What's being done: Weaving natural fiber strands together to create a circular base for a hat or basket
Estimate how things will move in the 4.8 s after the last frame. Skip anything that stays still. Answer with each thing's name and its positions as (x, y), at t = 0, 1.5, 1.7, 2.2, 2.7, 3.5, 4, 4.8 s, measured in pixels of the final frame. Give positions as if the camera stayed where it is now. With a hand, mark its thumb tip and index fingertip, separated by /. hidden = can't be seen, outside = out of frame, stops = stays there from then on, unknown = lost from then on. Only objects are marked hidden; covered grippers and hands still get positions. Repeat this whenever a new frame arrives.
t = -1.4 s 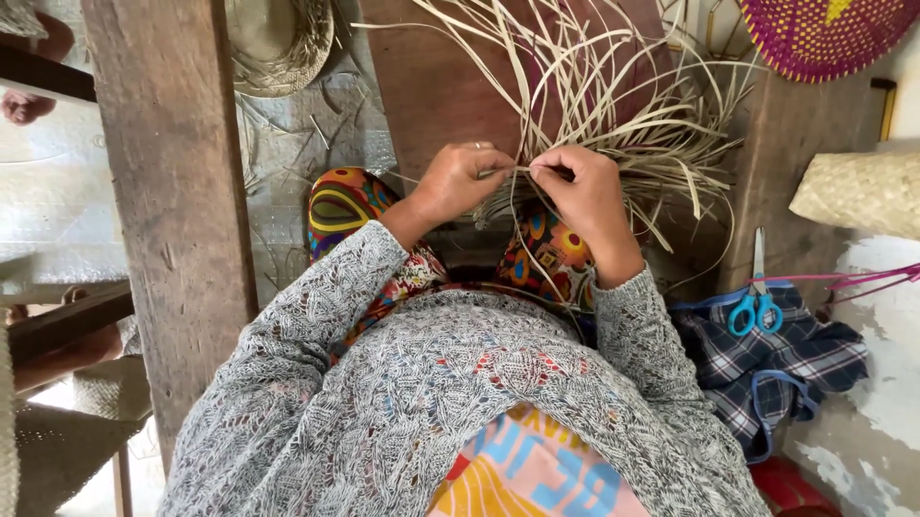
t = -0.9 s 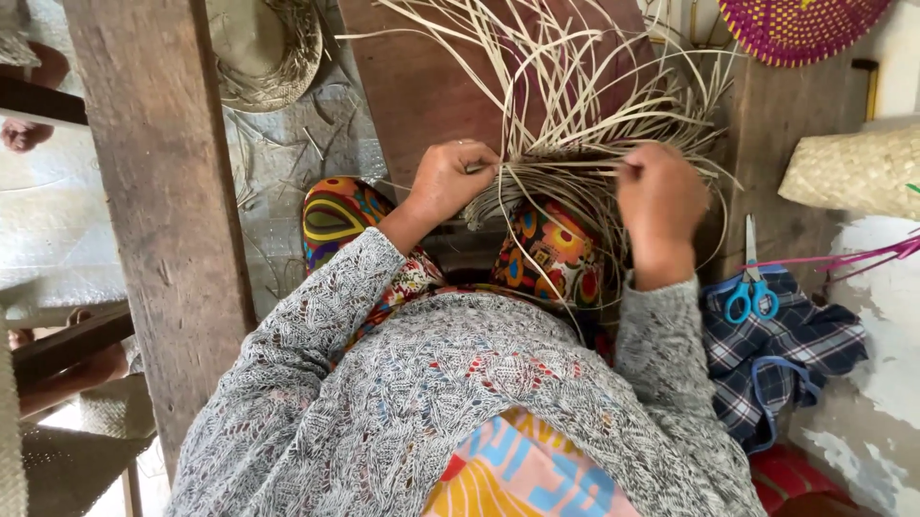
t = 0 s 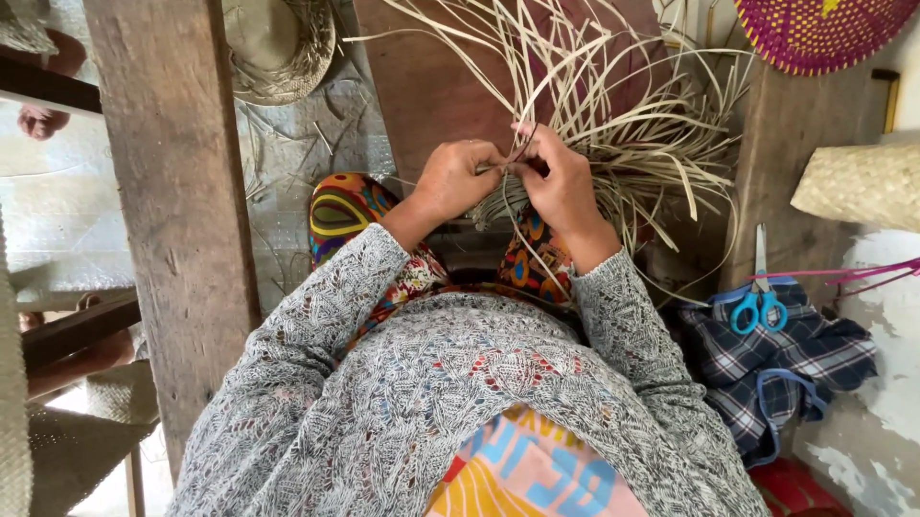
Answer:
partly woven straw base with loose strands: (556, 144) (562, 147) (563, 147) (560, 142) (564, 138) (571, 144) stops
left hand: (503, 171)/(502, 170) (504, 167)/(505, 160) (504, 167)/(510, 160) (504, 164)/(510, 159) (509, 168)/(514, 156) (513, 158)/(518, 150) (514, 162)/(515, 157) (521, 154)/(525, 150)
right hand: (510, 161)/(516, 120) (531, 170)/(530, 167) (589, 156)/(585, 145) (527, 158)/(531, 161) (512, 149)/(515, 151) (521, 182)/(527, 186) (549, 167)/(541, 182) (538, 154)/(540, 135)

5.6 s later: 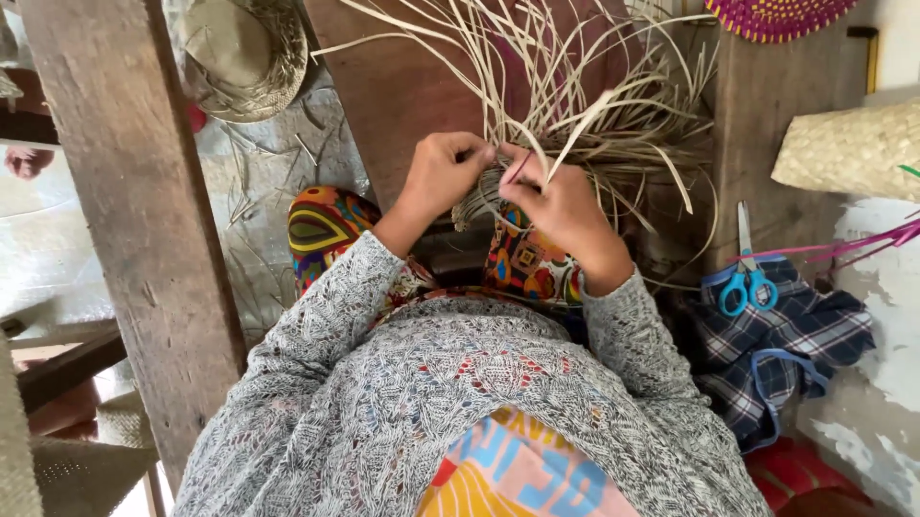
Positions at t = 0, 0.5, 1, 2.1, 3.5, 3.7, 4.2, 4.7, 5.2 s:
left hand: (494, 153)/(496, 150) (494, 158)/(491, 155) (490, 154)/(496, 159) (499, 146)/(476, 167) (489, 140)/(474, 134) (475, 202)/(464, 205) (482, 147)/(478, 149) (482, 159)/(466, 153) (476, 164)/(472, 159)
right hand: (497, 186)/(497, 180) (507, 177)/(504, 182) (544, 126)/(546, 121) (828, 116)/(673, 116) (379, 259)/(372, 254) (514, 149)/(504, 141) (508, 163)/(508, 89) (497, 155)/(492, 97) (494, 155)/(495, 114)

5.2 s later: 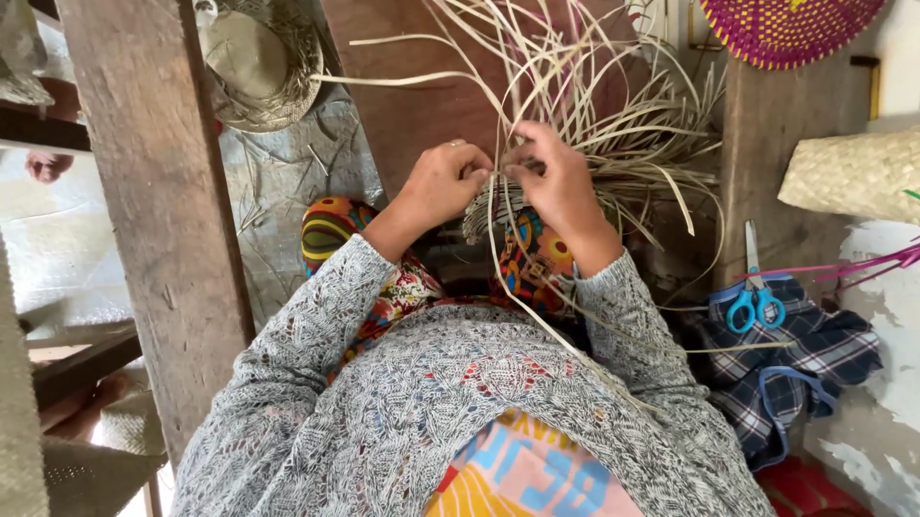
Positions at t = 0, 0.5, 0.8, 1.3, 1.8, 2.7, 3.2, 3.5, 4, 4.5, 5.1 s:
left hand: (490, 176)/(486, 171) (491, 182)/(495, 176) (497, 190)/(499, 183) (493, 184)/(494, 177) (499, 179)/(501, 174) (472, 182)/(489, 183) (493, 179)/(489, 177) (495, 180)/(492, 178) (496, 181)/(499, 179) (498, 182)/(502, 178) (503, 170)/(504, 168)
right hand: (508, 167)/(511, 128) (495, 201)/(491, 196) (508, 176)/(502, 176) (536, 183)/(540, 181) (594, 164)/(593, 165) (495, 172)/(505, 161) (500, 170)/(509, 158) (501, 196)/(509, 194) (605, 181)/(599, 168) (497, 175)/(501, 171) (502, 204)/(502, 206)

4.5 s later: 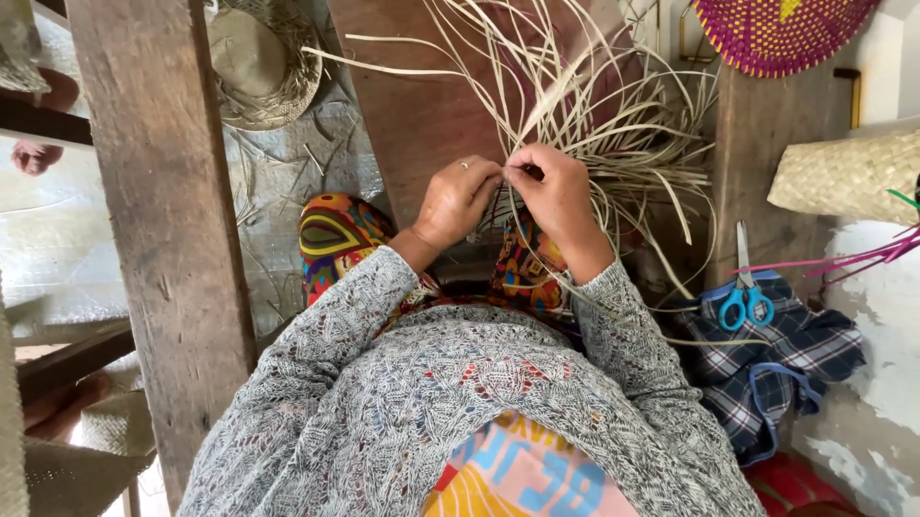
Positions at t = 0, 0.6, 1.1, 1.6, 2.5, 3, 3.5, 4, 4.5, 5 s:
left hand: (499, 177)/(503, 173) (505, 165)/(506, 163) (506, 170)/(507, 165) (514, 171)/(508, 168) (512, 170)/(513, 159) (511, 170)/(502, 165) (514, 170)/(505, 167) (514, 170)/(505, 168) (515, 167)/(519, 156) (521, 165)/(523, 157)
right hand: (499, 169)/(504, 164) (505, 197)/(505, 198) (514, 197)/(504, 196) (568, 156)/(565, 150) (520, 185)/(529, 189) (510, 194)/(524, 193) (503, 191)/(509, 187) (595, 142)/(605, 130) (513, 158)/(524, 151) (521, 158)/(538, 153)

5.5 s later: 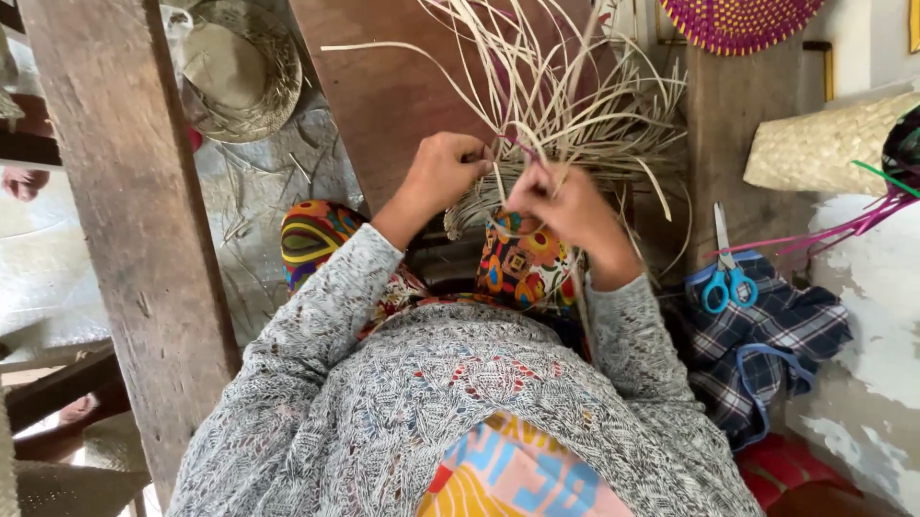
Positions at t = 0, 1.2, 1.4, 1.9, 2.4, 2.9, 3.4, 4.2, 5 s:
left hand: (494, 168)/(491, 162) (487, 158)/(481, 145) (475, 152)/(457, 148) (471, 147)/(470, 139) (474, 159)/(462, 157) (471, 161)/(468, 162) (474, 170)/(473, 170) (475, 171)/(477, 171) (484, 174)/(480, 169)
right hand: (508, 207)/(517, 206) (463, 166)/(458, 174) (412, 232)/(410, 225) (496, 165)/(504, 93) (487, 164)/(484, 97) (499, 152)/(503, 125) (475, 192)/(467, 199) (474, 180)/(473, 196) (493, 173)/(494, 164)

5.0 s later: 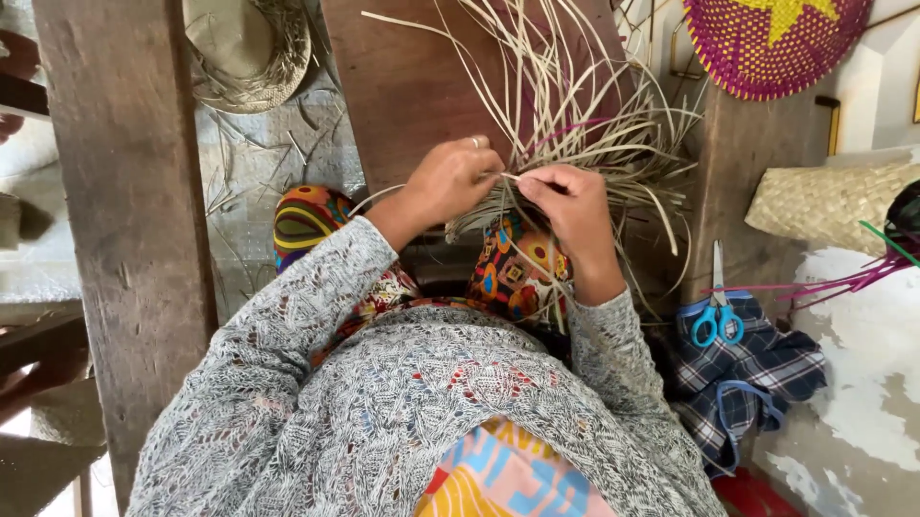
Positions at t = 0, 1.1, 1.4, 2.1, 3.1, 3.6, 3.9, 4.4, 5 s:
right hand: (513, 185)/(515, 176) (512, 163)/(526, 145) (512, 161)/(523, 159) (502, 176)/(502, 164) (504, 169)/(510, 167) (582, 194)/(582, 190) (502, 172)/(504, 167) (511, 198)/(519, 202) (503, 194)/(509, 189)

